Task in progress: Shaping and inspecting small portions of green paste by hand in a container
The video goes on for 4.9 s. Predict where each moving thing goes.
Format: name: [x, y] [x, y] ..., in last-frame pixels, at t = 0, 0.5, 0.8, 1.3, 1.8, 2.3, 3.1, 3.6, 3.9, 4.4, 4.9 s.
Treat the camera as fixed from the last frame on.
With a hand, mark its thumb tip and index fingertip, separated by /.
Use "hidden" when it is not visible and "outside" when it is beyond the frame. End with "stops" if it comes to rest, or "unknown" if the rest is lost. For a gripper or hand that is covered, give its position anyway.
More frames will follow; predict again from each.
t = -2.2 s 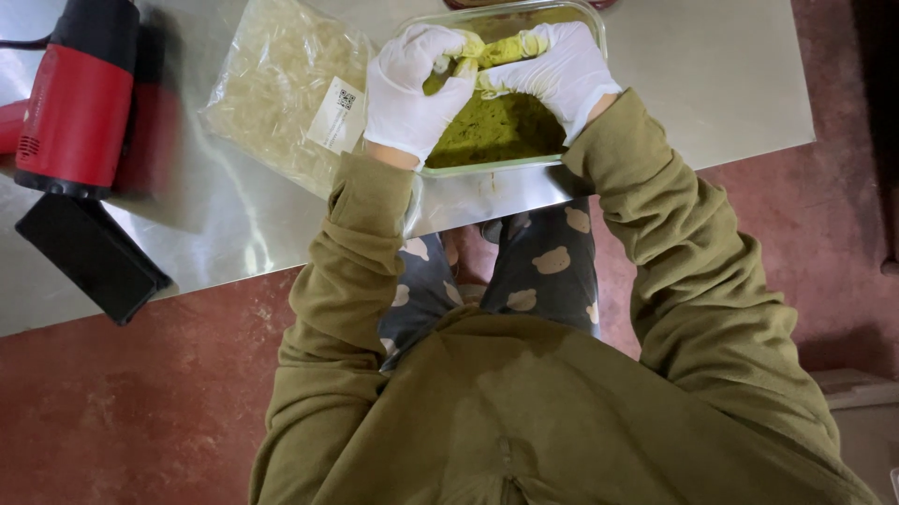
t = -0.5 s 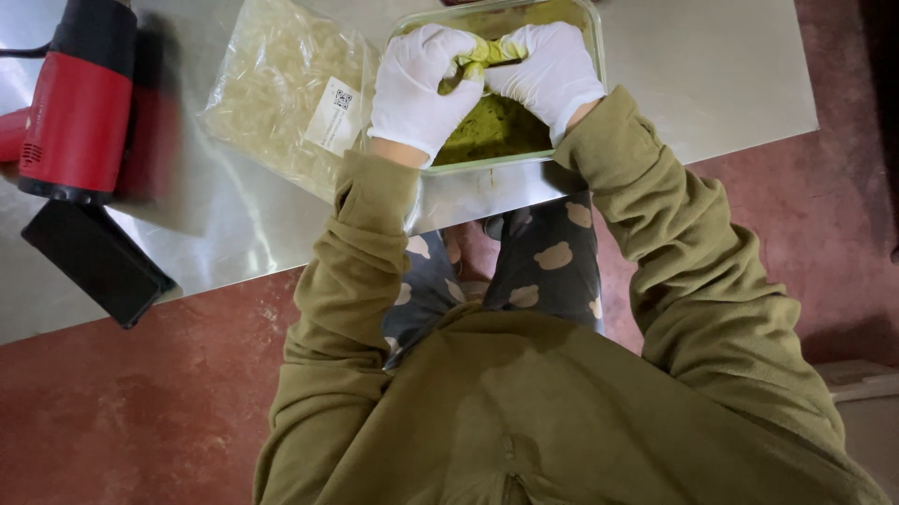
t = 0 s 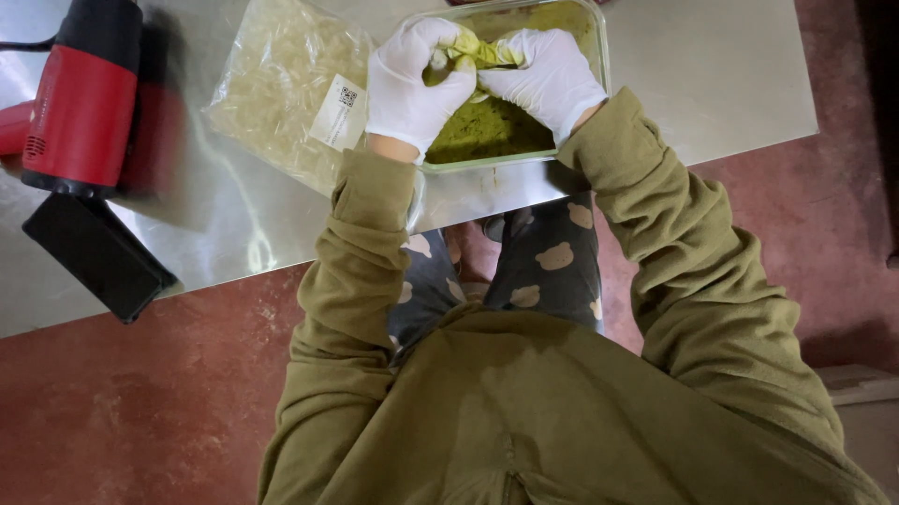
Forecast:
small green paste portion: [475, 55] [479, 59] [484, 63] [490, 65] [486, 66] [482, 59] [484, 60] [484, 62] [483, 61] [489, 69] [484, 62]
left hand: [457, 64]/[471, 45] [465, 68]/[476, 49] [470, 77]/[481, 54] [475, 78]/[489, 61] [475, 79]/[484, 61] [461, 72]/[476, 54] [469, 71]/[481, 55] [468, 71]/[479, 51] [469, 74]/[479, 49] [480, 73]/[490, 69] [478, 71]/[480, 55]
right hand: [480, 75]/[488, 78] [473, 85]/[480, 61] [475, 89]/[482, 63] [479, 89]/[486, 65] [486, 81]/[486, 76] [475, 90]/[488, 64] [478, 83]/[487, 63] [479, 83]/[493, 69] [482, 77]/[524, 75] [482, 73]/[505, 84] [483, 77]/[462, 63]

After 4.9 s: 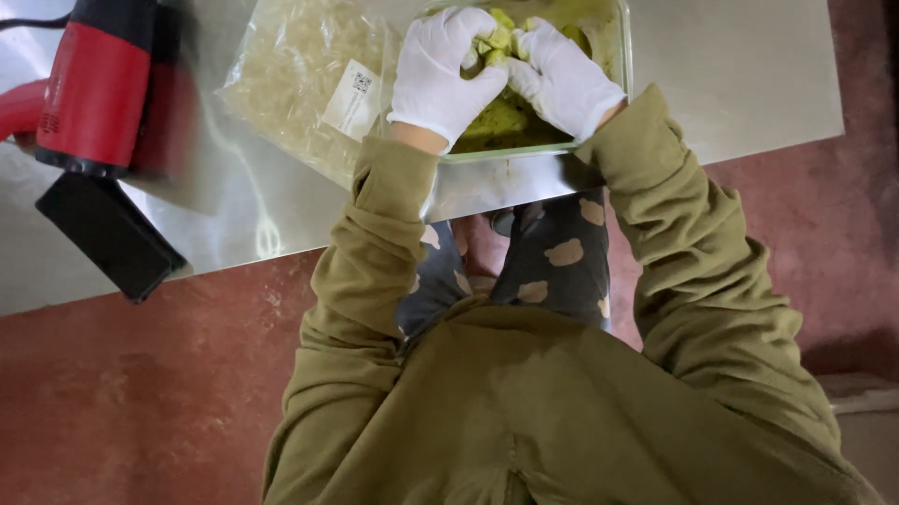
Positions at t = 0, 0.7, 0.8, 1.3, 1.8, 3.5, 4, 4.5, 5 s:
small green paste portion: [503, 48] [495, 34] [496, 33] [493, 33] [495, 31] hidden hidden hidden hidden
left hand: [496, 57]/[499, 41] [483, 39]/[488, 22] [485, 37]/[487, 26] [483, 34]/[481, 16] [484, 33]/[480, 7] [475, 40]/[483, 20] [474, 43]/[483, 22] [479, 58]/[484, 40] [465, 64]/[469, 48]
right hand: [501, 64]/[479, 48] [511, 47]/[496, 65] [512, 46]/[497, 64] [515, 44]/[479, 34] [517, 36]/[490, 38] unknown

